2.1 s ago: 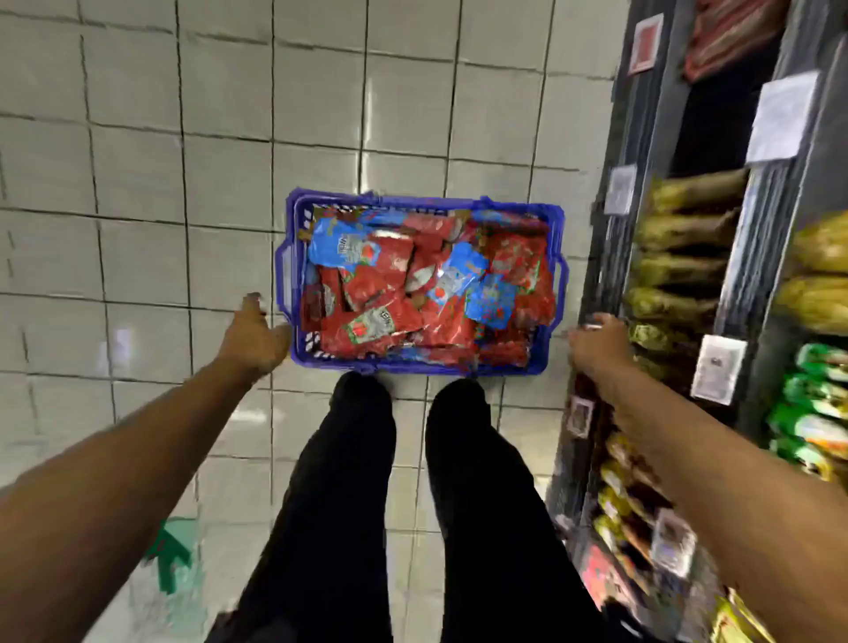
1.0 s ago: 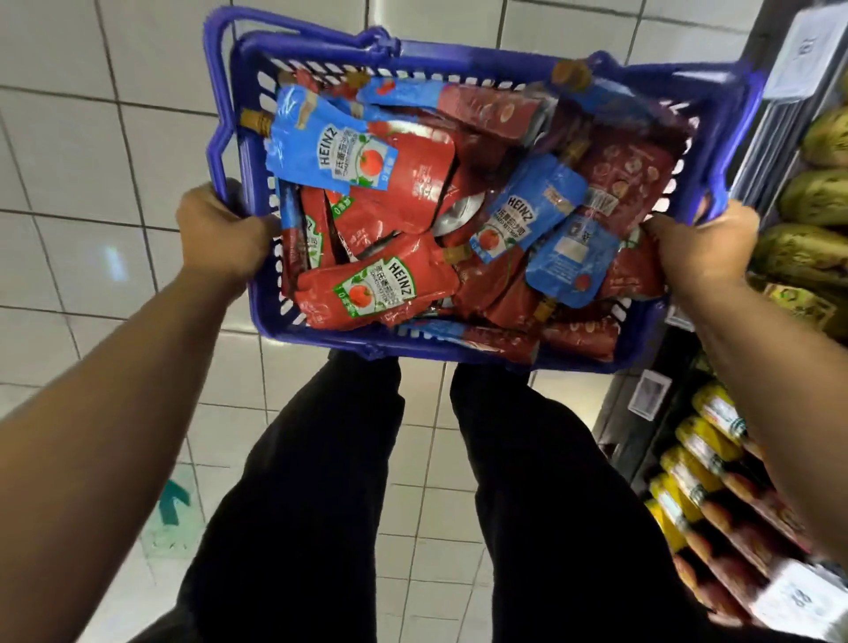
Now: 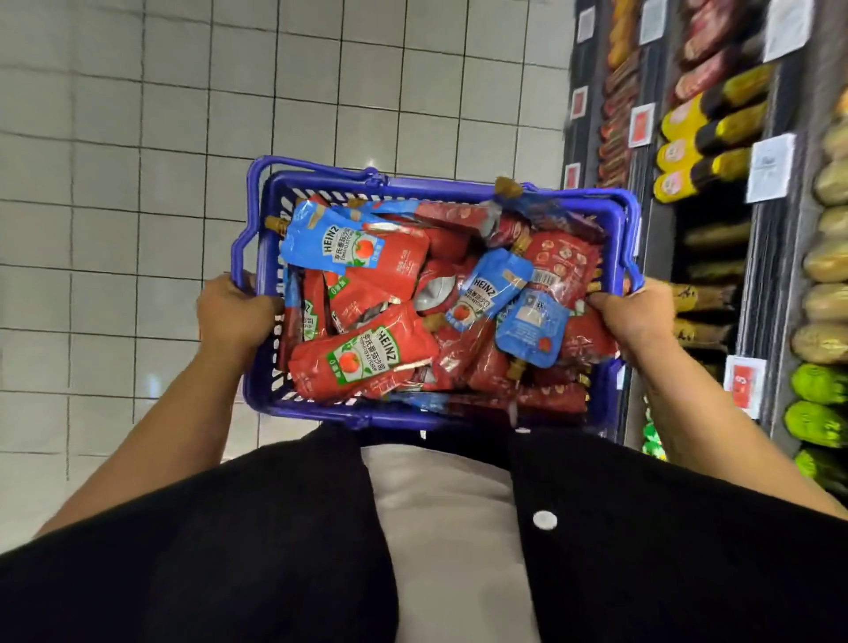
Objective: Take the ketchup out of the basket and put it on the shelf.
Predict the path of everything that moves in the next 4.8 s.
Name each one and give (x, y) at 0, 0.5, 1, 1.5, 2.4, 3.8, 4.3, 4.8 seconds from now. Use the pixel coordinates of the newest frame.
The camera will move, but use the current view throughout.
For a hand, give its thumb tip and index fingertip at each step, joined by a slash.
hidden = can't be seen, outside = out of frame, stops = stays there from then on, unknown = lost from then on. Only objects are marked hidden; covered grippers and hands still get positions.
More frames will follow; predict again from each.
blue plastic shopping basket: (437, 302) (474, 83) outside outside outside outside outside outside
left hand: (283, 304)/(267, 298) (300, 73)/(282, 61) outside outside outside outside unknown
right hand: (586, 295)/(602, 298) (637, 54)/(655, 58) outside outside outside outside outside outside

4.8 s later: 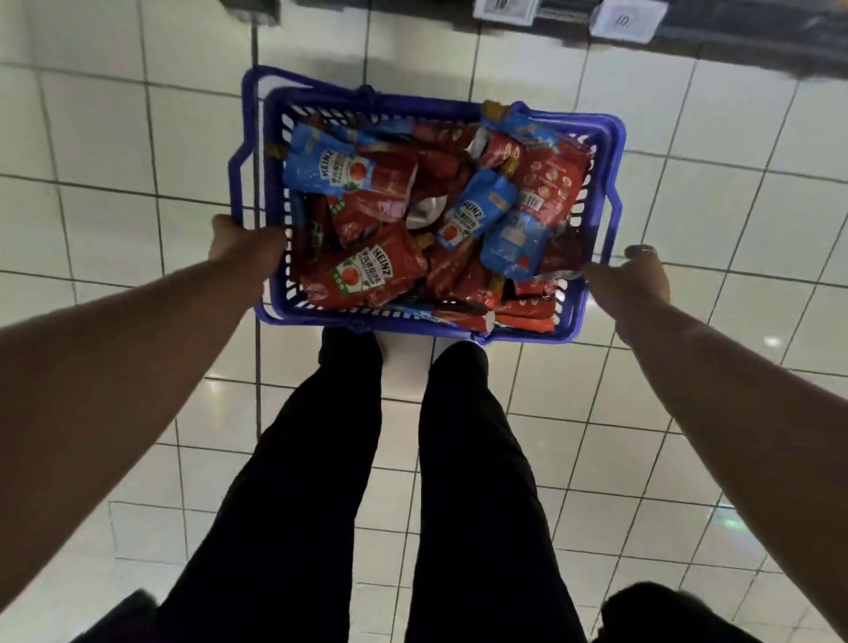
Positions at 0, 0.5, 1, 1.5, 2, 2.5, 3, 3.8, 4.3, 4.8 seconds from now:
blue and red Heinz ketchup pouch: (347, 170) (347, 170) (349, 159) (385, 193) hidden hidden hidden hidden hidden hidden
blue and red Heinz ketchup pouch: (537, 133) (537, 133) (534, 129) (629, 140) hidden hidden hidden hidden hidden hidden
left hand: (282, 238)/(246, 230) (369, 180)/(375, 194) (360, 142)/(333, 168) (424, 195)/(387, 161) unknown
right hand: (583, 260)/(620, 250) (540, 258)/(544, 244) (545, 149)/(553, 109) (615, 146)/(612, 140) unknown

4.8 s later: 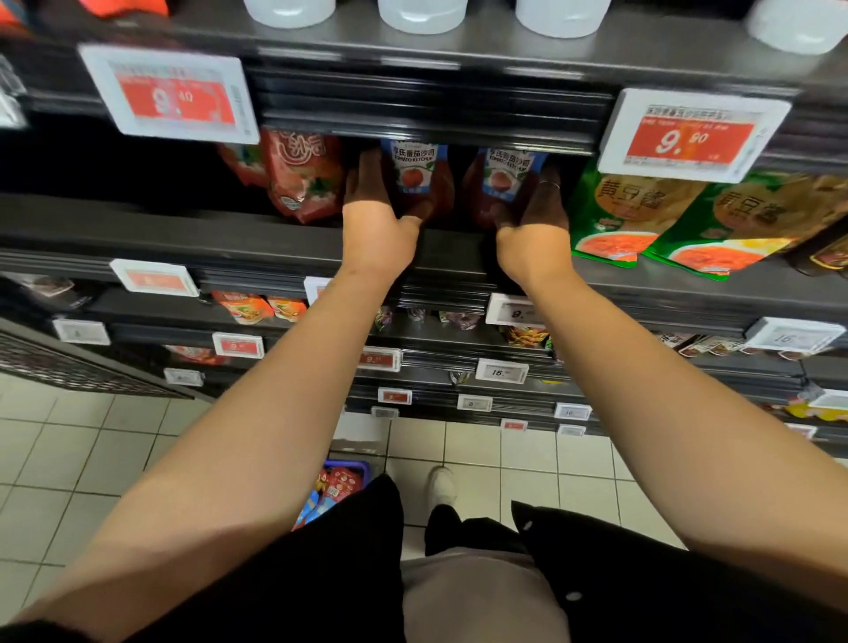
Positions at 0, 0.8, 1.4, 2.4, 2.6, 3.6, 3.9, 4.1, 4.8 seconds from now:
blue and red Heinz ketchup pouch: (417, 179) (430, 163) (425, 153) (420, 147) stops
blue and red Heinz ketchup pouch: (501, 183) (491, 168) (494, 156) (488, 153) stops
blue and red Heinz ketchup pouch: hidden hidden hidden hidden hidden (270, 565) (269, 568) (265, 568) (210, 554)
blue and red Heinz ketchup pouch: (329, 509) (329, 509) (329, 509) (329, 509) (329, 509) (327, 503) (339, 501) (333, 492) (285, 477)
left hand: (422, 210)/(381, 157) (436, 175)/(381, 129) (428, 173)/(375, 129) (208, 527)/(206, 533) (200, 595)/(199, 586) (275, 550)/(263, 573) (266, 568)/(262, 574) (274, 569)/(269, 574) (236, 540)/(243, 525)
right hand: (500, 217)/(539, 174) (499, 178)/(523, 161) (492, 176)/(539, 154) (352, 464)/(362, 455) (324, 507)/(335, 496) (320, 502)/(320, 504) (325, 490)/(330, 497) (325, 487)/(325, 493) (284, 448)/(277, 453)

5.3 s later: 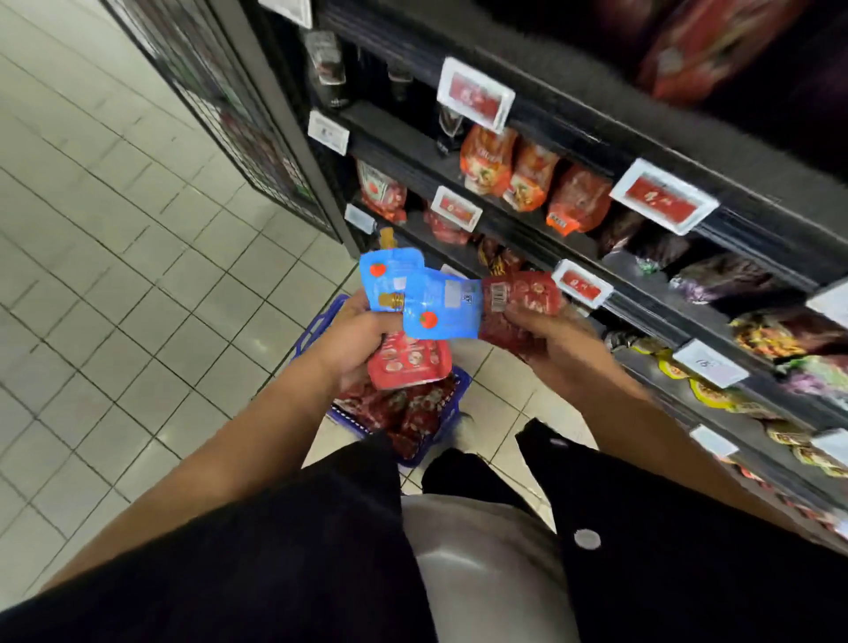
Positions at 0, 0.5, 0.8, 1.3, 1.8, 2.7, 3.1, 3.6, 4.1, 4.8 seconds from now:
blue and red Heinz ketchup pouch: (401, 318) (429, 320) (503, 345) (770, 284) outside outside outside outside outside outside
blue and red Heinz ketchup pouch: (480, 309) (503, 371) (685, 416) outside outside outside outside outside outside outside
left hand: (423, 331)/(427, 305) (471, 326)/(472, 298) (539, 330)/(533, 335) (771, 241)/(784, 254) (847, 182)/outside outside/(842, 114) (833, 136)/(799, 134) (790, 141)/(805, 63) outside/(819, 24) (794, 153)/(767, 125)
right hand: (502, 317)/(503, 295) (468, 452)/(512, 375) (645, 446)/(613, 392) outside outside outside outside outside outside outside

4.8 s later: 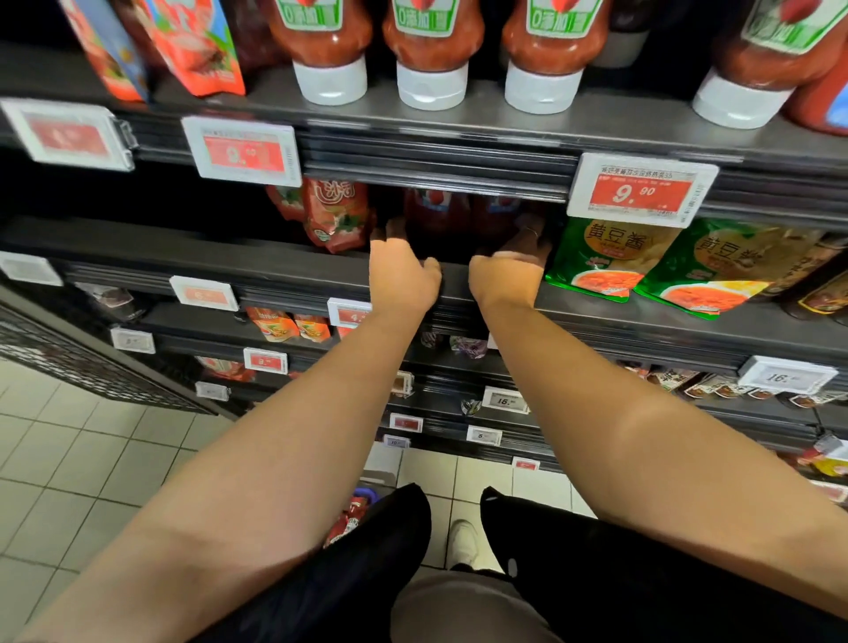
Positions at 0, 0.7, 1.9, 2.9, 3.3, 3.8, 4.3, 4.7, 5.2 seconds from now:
blue and red Heinz ketchup pouch: hidden hidden (201, 535) (185, 521) (130, 491) (138, 530) (252, 541) (384, 421) (430, 250)
blue and red Heinz ketchup pouch: hidden hidden (277, 496) (257, 508) (226, 454) (267, 467) (381, 510) (510, 427) (530, 280)
left hand: (428, 259)/(405, 249) (175, 525)/(178, 519) (212, 551)/(200, 543) (180, 530)/(192, 523) (147, 481)/(164, 470) (167, 494)/(179, 497) (275, 521)/(290, 498) (402, 432)/(399, 398) (438, 237)/(413, 251)
right hand: (499, 241)/(532, 233) (367, 512)/(383, 501) (290, 528)/(302, 505) (248, 527)/(263, 518) (225, 489)/(221, 472) (249, 484)/(252, 471) (361, 532)/(363, 509) (501, 445)/(500, 421) (525, 282)/(532, 276)

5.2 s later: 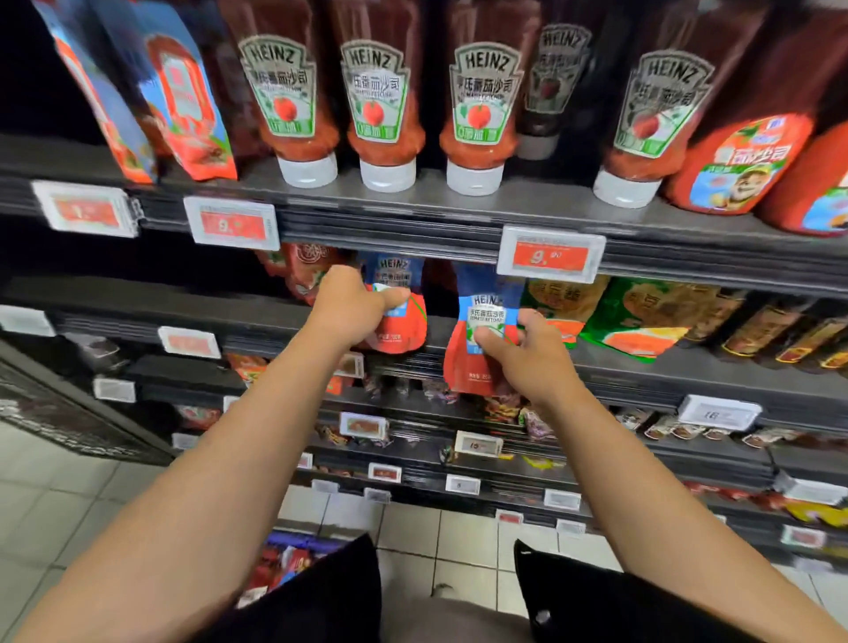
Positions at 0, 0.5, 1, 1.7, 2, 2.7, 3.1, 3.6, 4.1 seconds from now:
blue and red Heinz ketchup pouch: (394, 302) (402, 288) (398, 285) (399, 279) (399, 279) (396, 268) (396, 268) (396, 268) hidden
blue and red Heinz ketchup pouch: (484, 327) (463, 295) (459, 291) (459, 284) (454, 284) (458, 272) (458, 272) (458, 272) hidden
left hand: (402, 291)/(379, 303) (383, 296)/(377, 302) (401, 308)/(372, 325) (389, 307)/(377, 315) (389, 291)/(368, 272) (371, 303)/(361, 304) (206, 492)/(206, 491) outside outside
right hand: (478, 329)/(484, 324) (459, 281)/(474, 286) (464, 315)/(476, 299) (446, 309)/(489, 288) (445, 305)/(480, 283) (457, 318)/(491, 295) (438, 383)/(453, 350) (322, 600)/(323, 588) (271, 606)/(266, 609)

